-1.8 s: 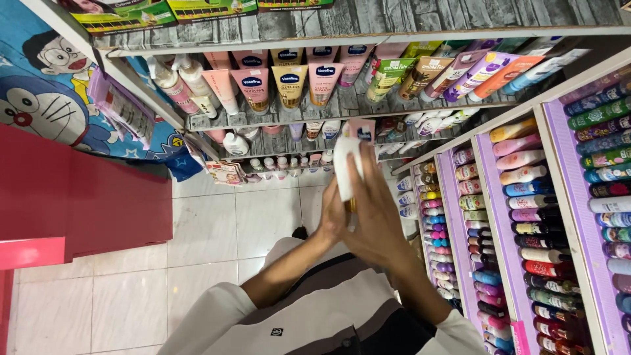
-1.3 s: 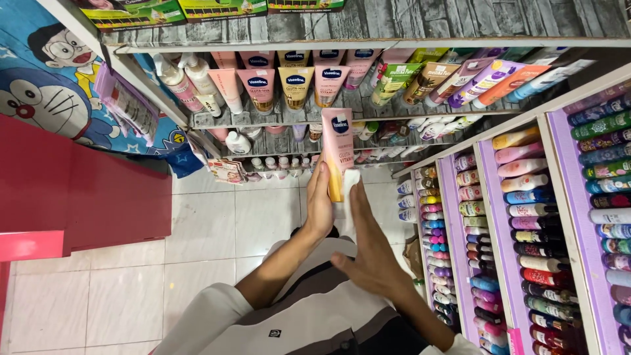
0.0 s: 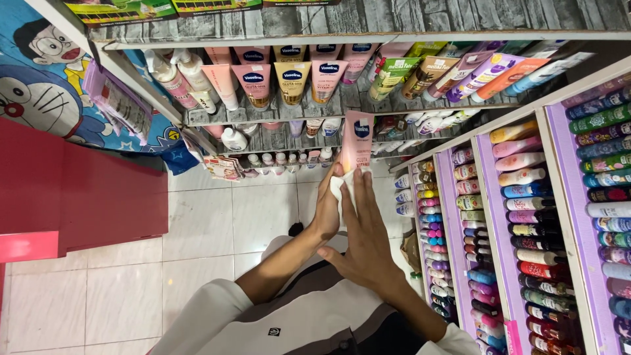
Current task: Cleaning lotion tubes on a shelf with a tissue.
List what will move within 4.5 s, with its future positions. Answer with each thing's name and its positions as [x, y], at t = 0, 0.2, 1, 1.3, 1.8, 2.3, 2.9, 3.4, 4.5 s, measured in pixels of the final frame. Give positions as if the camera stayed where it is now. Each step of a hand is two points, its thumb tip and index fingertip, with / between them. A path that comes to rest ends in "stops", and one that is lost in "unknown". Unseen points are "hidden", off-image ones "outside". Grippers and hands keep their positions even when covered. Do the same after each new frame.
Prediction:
pink Vaseline lotion tube: [356, 150] [360, 151] [364, 152] [367, 162] [367, 161] [351, 165] [364, 170] [377, 163] [375, 173]
white tissue: [342, 186] [349, 172] [348, 187] [379, 146] [355, 179] [360, 183] [378, 162] [362, 175] [386, 157]
left hand: [335, 166]/[351, 149] [339, 175]/[357, 160] [340, 165]/[363, 159] [353, 175]/[369, 158] [345, 178]/[362, 171] [333, 169]/[351, 158] [347, 177]/[361, 165] [347, 184]/[369, 168] [362, 188]/[372, 173]
right hand: [314, 248]/[344, 183] [319, 229]/[356, 168] [318, 237]/[357, 182] [351, 183]/[387, 142] [330, 228]/[363, 172] [330, 237]/[368, 183] [347, 204]/[385, 160] [339, 219]/[371, 170] [362, 193]/[396, 153]

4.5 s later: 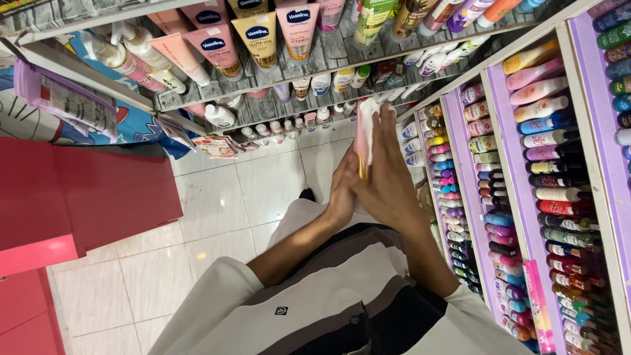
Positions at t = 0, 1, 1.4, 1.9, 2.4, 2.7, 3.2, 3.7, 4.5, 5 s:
white tissue: [368, 121] [375, 128] [350, 165] [372, 134] [347, 167] [363, 129] [369, 164] [392, 160] [378, 167] [372, 163]
left hand: [347, 159]/[358, 138] [351, 156]/[360, 134] [336, 148]/[348, 133] [347, 156]/[357, 136] [336, 152]/[348, 143] [352, 162]/[363, 141] [338, 146]/[339, 126] [352, 157]/[354, 142] [364, 156]/[352, 130] [355, 163]/[351, 131]
right hand: [346, 166]/[379, 114] [347, 175]/[386, 122] [333, 223]/[360, 160] [348, 180]/[383, 128] [328, 224]/[352, 164] [349, 173]/[375, 121] [370, 191]/[376, 164] [403, 178]/[389, 149] [374, 199]/[379, 151] [380, 196]/[380, 136]

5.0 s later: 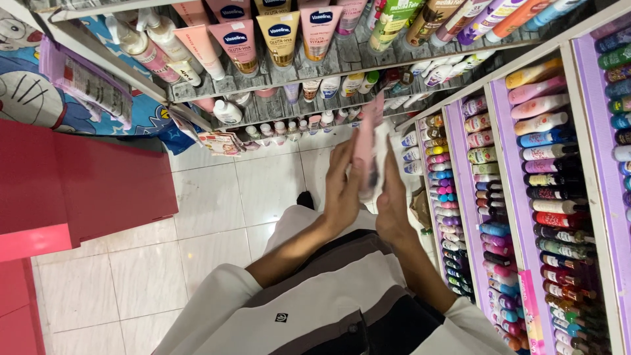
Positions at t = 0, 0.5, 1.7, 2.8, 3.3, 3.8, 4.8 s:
pink Vaseline lotion tube: [368, 143] [365, 146] [371, 135] [377, 50] [370, 36] [372, 36] [362, 27]
white tissue: [380, 163] [386, 171] [388, 153] [388, 69] [381, 48] [382, 47] [374, 47]
left hand: [362, 162]/[360, 132] [354, 156]/[340, 129] [359, 151]/[358, 131] [360, 73]/[358, 51] [361, 57]/[355, 35] [361, 57]/[353, 38] [360, 53]/[349, 46]
right hand: [386, 194]/[387, 138] [383, 212]/[384, 160] [380, 164]/[394, 143] [369, 80]/[375, 66] [362, 53]/[372, 38] [363, 55]/[376, 39] [362, 51]/[368, 43]

